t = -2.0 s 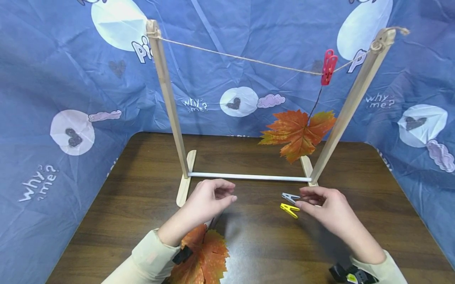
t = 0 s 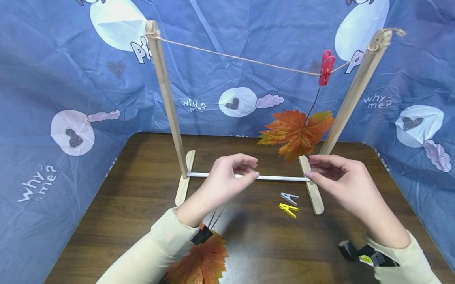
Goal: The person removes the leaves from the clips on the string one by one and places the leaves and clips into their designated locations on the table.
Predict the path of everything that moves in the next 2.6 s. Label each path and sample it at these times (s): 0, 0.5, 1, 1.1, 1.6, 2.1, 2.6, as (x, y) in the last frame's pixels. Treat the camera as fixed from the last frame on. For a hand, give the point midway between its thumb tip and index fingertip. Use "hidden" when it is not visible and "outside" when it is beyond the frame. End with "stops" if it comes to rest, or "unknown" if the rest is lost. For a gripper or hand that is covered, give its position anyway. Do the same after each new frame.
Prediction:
left hand: (254, 168) (260, 159) (272, 149) (274, 145) (285, 127) (291, 114) (298, 102)
right hand: (301, 165) (312, 149) (326, 130) (328, 124) (334, 96) (336, 66) (331, 55)

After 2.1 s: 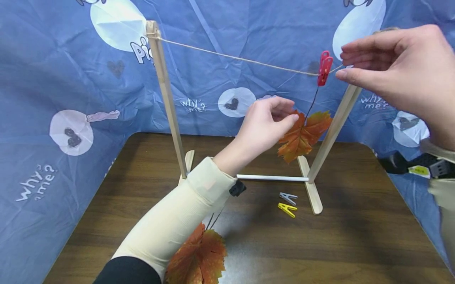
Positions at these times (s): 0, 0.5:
left hand: (290, 114) (297, 102)
right hand: (334, 66) (329, 56)

